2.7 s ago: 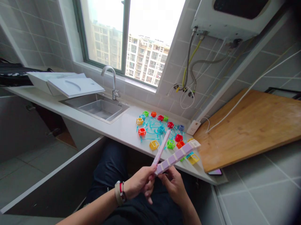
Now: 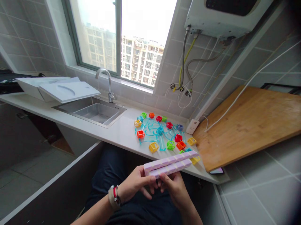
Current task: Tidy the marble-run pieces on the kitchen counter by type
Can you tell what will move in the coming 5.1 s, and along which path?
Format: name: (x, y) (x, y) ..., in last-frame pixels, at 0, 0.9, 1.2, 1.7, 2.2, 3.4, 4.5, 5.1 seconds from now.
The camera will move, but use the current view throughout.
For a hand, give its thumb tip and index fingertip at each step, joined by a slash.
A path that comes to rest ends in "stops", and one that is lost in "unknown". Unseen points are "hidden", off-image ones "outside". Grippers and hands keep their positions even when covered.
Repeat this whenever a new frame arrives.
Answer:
lilac and white snake twist puzzle: (168, 165) (164, 168) (163, 167) (164, 175) (160, 168) (163, 167) (149, 171) (143, 161)
left hand: (158, 177)/(160, 177) (150, 162)/(156, 172) (157, 172)/(160, 173) (155, 172)/(161, 174) (158, 174)/(159, 172) (150, 166)/(156, 174) (152, 170)/(150, 177) (151, 169)/(149, 161)
right hand: (160, 174)/(158, 177) (165, 175)/(165, 167) (168, 175)/(167, 166) (167, 185)/(164, 175) (167, 174)/(164, 169) (164, 182)/(157, 175) (154, 182)/(155, 172) (154, 181)/(152, 174)

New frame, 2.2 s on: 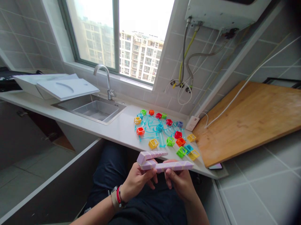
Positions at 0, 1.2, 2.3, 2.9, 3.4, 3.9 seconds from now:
lilac and white snake twist puzzle: (159, 164) (163, 163) (149, 167) (142, 157) (143, 155) (140, 157)
left hand: (157, 170)/(158, 168) (150, 162)/(155, 170) (151, 165)/(150, 173) (150, 165)/(148, 157) (151, 163)/(150, 157) (149, 168)/(148, 159)
right hand: (166, 170)/(163, 165) (163, 177)/(157, 171) (153, 178)/(154, 168) (153, 177)/(151, 169) (158, 172)/(153, 164) (161, 172)/(160, 162)

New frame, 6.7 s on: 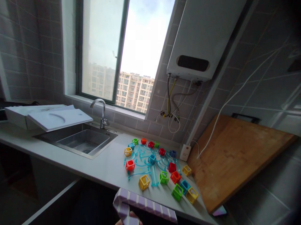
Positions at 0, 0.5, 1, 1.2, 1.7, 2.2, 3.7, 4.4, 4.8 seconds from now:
lilac and white snake twist puzzle: hidden hidden (131, 201) (130, 199) (132, 198) (126, 200) (122, 202) (123, 203) (122, 205)

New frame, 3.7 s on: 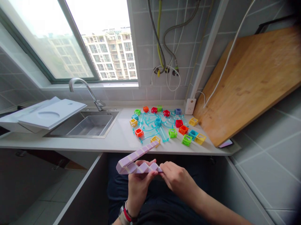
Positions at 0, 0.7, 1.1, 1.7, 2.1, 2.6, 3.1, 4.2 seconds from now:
lilac and white snake twist puzzle: (136, 162) (136, 164) (135, 166) (136, 166) (138, 164) (149, 167) (161, 182) (159, 184)
left hand: (155, 171)/(149, 166) (153, 175)/(146, 169) (153, 175)/(147, 170) (154, 174)/(148, 171) (154, 173)/(148, 169) (159, 180)/(154, 168) (172, 207)/(171, 181) (159, 166)/(158, 173)
right hand: (161, 173)/(161, 175) (164, 176)/(162, 174) (164, 177)/(159, 172) (166, 179)/(159, 172) (164, 180)/(160, 175) (180, 165)/(176, 160) (165, 172)/(162, 162) (164, 177)/(164, 171)

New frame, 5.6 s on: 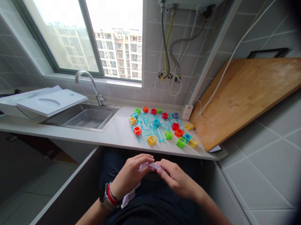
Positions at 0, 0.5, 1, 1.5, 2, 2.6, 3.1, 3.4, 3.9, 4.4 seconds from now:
lilac and white snake twist puzzle: (148, 167) (146, 174) (146, 174) (155, 168) (155, 176) (166, 172) (163, 171) (162, 170) (161, 170) (161, 173)
left hand: (154, 168)/(156, 164) (152, 163)/(152, 163) (148, 157)/(152, 159) (157, 175)/(157, 162) (159, 193)/(157, 163) (159, 182)/(165, 167) (157, 178)/(163, 166) (159, 183)/(161, 165) (158, 181)/(158, 170) (157, 180)/(160, 171)
right hand: (158, 171)/(155, 174) (158, 172)/(152, 161) (161, 167)/(155, 161) (158, 175)/(157, 166) (164, 183)/(161, 171) (174, 180)/(172, 175) (166, 186)/(163, 170) (166, 185)/(163, 171) (165, 184)/(163, 172) (164, 190)/(162, 180)

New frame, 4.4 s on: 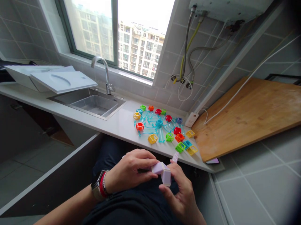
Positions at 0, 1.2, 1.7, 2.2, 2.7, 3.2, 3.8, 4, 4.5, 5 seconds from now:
lilac and white snake twist puzzle: (162, 170) (165, 158) (152, 168) (151, 168) (151, 161) (149, 164) (149, 171) (152, 179) (157, 178) (148, 164)
left hand: (158, 176)/(162, 168) (148, 161)/(150, 155) (147, 169)/(157, 161) (149, 171)/(154, 162) (154, 166)/(155, 159) (155, 178)/(159, 162) (150, 181)/(157, 176) (149, 184)/(157, 177) (147, 177)/(154, 167) (145, 163)/(148, 155)
right hand: (162, 187)/(161, 177) (170, 179)/(158, 173) (155, 197)/(144, 184) (163, 189)/(144, 190) (153, 183)/(147, 176) (161, 186)/(149, 187) (154, 199)/(151, 207) (150, 207)/(157, 206) (153, 204)/(164, 181) (153, 178)/(152, 169)

